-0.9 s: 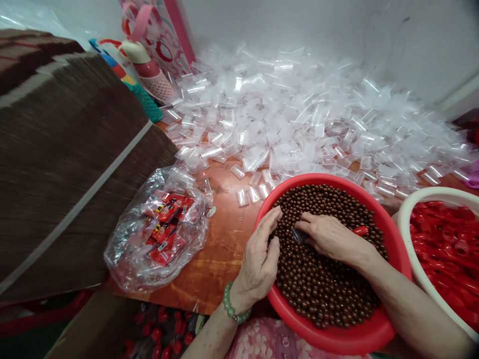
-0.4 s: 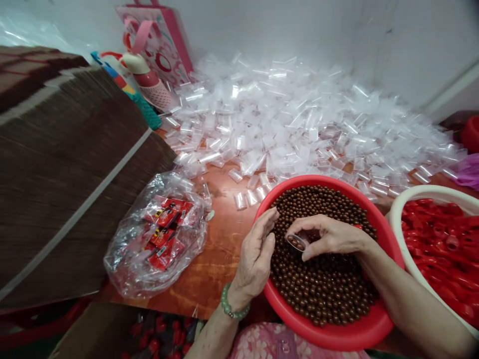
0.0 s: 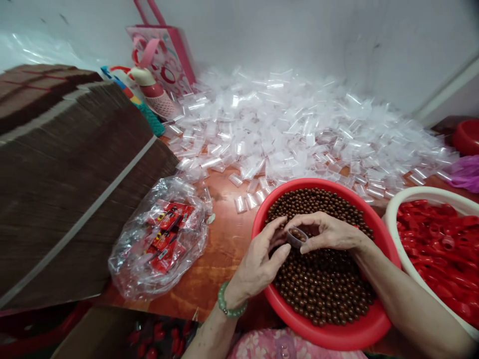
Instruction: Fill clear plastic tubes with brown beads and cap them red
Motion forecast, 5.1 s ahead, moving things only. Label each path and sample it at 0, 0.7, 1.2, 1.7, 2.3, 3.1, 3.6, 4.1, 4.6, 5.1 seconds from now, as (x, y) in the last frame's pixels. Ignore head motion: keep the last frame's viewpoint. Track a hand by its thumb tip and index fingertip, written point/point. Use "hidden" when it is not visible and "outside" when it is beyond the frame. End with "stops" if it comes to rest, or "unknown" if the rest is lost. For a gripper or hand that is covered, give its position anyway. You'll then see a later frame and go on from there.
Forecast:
clear plastic tube: (296, 237) (292, 236) (288, 235) (287, 240) (288, 244) (269, 238) (270, 240) (275, 238) (275, 248) (277, 246)
red plastic cap: (346, 230) (346, 230) (346, 230) (338, 237) (307, 244) (278, 242) (274, 236) (281, 219) (254, 232) (259, 232)
left hand: (289, 245)/(288, 218) (293, 244)/(298, 237) (293, 241)/(291, 232) (296, 246)/(295, 236) (302, 250)/(302, 237) (283, 235)/(282, 234) (276, 234)/(280, 236) (285, 235)/(287, 237) (295, 253)/(283, 263) (296, 254)/(283, 265)
right hand: (301, 254)/(285, 238) (294, 248)/(295, 237) (321, 222)/(320, 218) (347, 236)/(339, 231) (315, 248)/(313, 253) (296, 234)/(284, 229) (284, 242)/(285, 236) (296, 226)/(294, 217) (283, 243)/(270, 238) (289, 243)/(275, 241)

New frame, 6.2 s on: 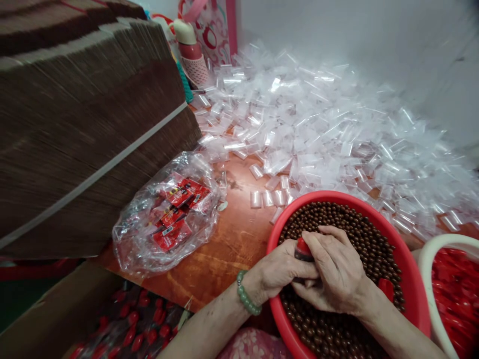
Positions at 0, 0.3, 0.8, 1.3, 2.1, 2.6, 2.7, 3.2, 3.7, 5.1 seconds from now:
red plastic cap: (303, 246) (298, 237) (308, 237) (310, 243) hidden hidden hidden hidden hidden hidden
clear plastic tube: (257, 199) (257, 199) (257, 199) (257, 199) (257, 199) (257, 199) (257, 199) (253, 202) (248, 204) (308, 255)
clear plastic tube: (269, 198) (269, 198) (269, 198) (269, 198) (269, 198) (269, 198) (269, 198) (263, 203) (256, 210) hidden
left hand: (336, 276)/(312, 278) (315, 242)/(314, 267) (302, 217)/(318, 256) (315, 224)/(315, 247) unknown
right hand: (296, 272)/(298, 235) (291, 269)/(300, 225) (299, 269)/(311, 224) (301, 268)/(311, 238) (329, 258)/(334, 222) (330, 242)/(325, 227) (329, 240)/(325, 226) (329, 237)/(325, 225) (315, 248)/(308, 240) (302, 257)/(309, 260)

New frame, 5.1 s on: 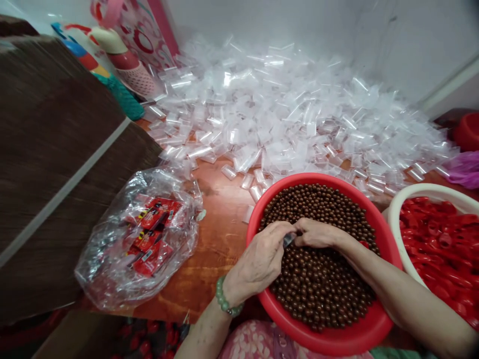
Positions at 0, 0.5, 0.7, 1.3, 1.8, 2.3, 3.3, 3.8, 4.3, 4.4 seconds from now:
red plastic cap: (364, 244) (364, 244) (364, 244) (364, 244) (364, 244) (347, 252) (308, 307) (291, 299) (319, 239) (311, 243)
clear plastic tube: (289, 239) (299, 245) (295, 243) (288, 241) (285, 234) (281, 234) (297, 258) (286, 246) (298, 255) (301, 253)
left hand: (282, 241)/(301, 235) (296, 254)/(304, 237) (292, 247)/(301, 241) (288, 244)/(292, 241) (289, 241)/(291, 236) (290, 239)/(290, 231) (315, 263)/(311, 252) (301, 252)/(298, 240) (308, 261)/(313, 256) (308, 261)/(313, 256)
right hand: (287, 243)/(293, 244) (284, 237)/(292, 242) (280, 238)/(290, 246) (298, 248)/(289, 242) (326, 223)/(325, 216) (349, 260)/(352, 257) (315, 252)/(306, 251) (295, 308)/(288, 299) (323, 245)/(314, 233) (318, 247)/(309, 234)

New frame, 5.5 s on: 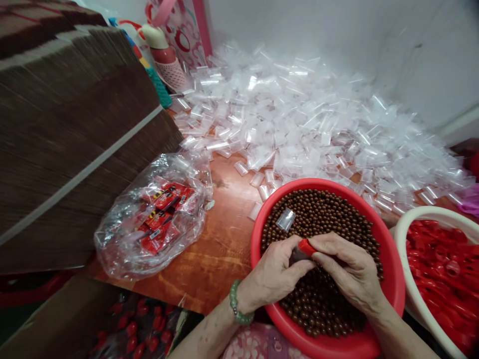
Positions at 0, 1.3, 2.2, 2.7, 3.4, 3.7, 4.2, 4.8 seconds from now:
red plastic cap: (307, 246) (304, 246) (296, 252) (289, 255) (299, 252) (305, 253) (291, 250) (291, 248)
clear plastic tube: (299, 255) (298, 258) (294, 261) (292, 263) (294, 261) (299, 262) (292, 258) hidden
left hand: (315, 262)/(312, 263) (315, 265)/(316, 262) (314, 275)/(325, 270) (312, 275)/(324, 273) (316, 271)/(307, 266) (317, 273)/(307, 268) (323, 269)/(327, 269) (319, 267)/(323, 268)
right hand: (316, 255)/(309, 251) (310, 254)/(307, 247) (306, 261)/(297, 252) (300, 262)/(288, 257) (312, 265)/(299, 242) (317, 256)/(317, 236) (291, 270)/(288, 238) (293, 267)/(287, 233)

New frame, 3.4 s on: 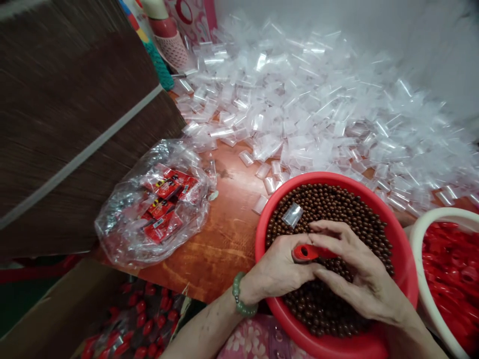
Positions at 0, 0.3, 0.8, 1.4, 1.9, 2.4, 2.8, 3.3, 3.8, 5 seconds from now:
red plastic cap: (308, 252) (314, 254) (298, 250) (299, 248) (300, 246) (297, 242) (308, 236) (309, 235) (305, 233) (314, 257)
clear plastic tube: (301, 260) (306, 262) (298, 257) hidden hidden hidden (306, 251) (310, 254) (304, 252) hidden
left hand: (324, 273)/(315, 267) (325, 275)/(315, 269) (333, 273)/(336, 272) (328, 270)/(332, 270) (330, 267)/(328, 268) (327, 264)/(330, 255) (327, 260)/(324, 243) (330, 256)/(323, 244) (331, 255)/(316, 241) (308, 259)/(316, 242)
right hand: (320, 266)/(309, 243) (327, 258)/(329, 237) (297, 269)/(295, 236) (299, 267)/(295, 231) (298, 267)/(299, 233) (296, 263)/(294, 229) (300, 270)/(303, 226) (303, 257)/(306, 224) (300, 262)/(302, 224) (298, 224)/(284, 231)

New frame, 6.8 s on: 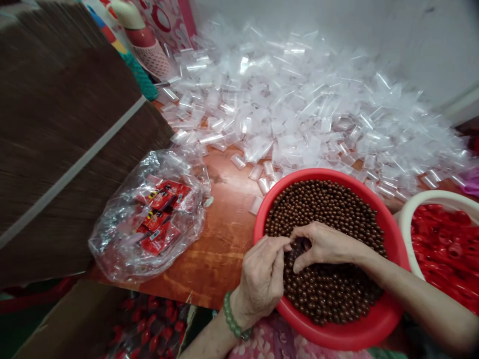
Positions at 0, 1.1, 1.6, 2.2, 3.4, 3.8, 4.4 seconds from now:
clear plastic tube: (299, 247) (301, 235) (303, 234) (307, 240) (305, 239) (309, 244) (306, 245)
red plastic cap: hidden hidden hidden (437, 249) (319, 240) (338, 228) (323, 236)
left hand: (281, 253)/(294, 244) (319, 253)/(308, 233) (323, 252)/(312, 227) (326, 249)/(319, 238) (323, 248)/(318, 241) (321, 251)/(322, 247) (314, 250)/(317, 249)
right hand: (294, 269)/(293, 253) (333, 234)/(327, 230) unknown

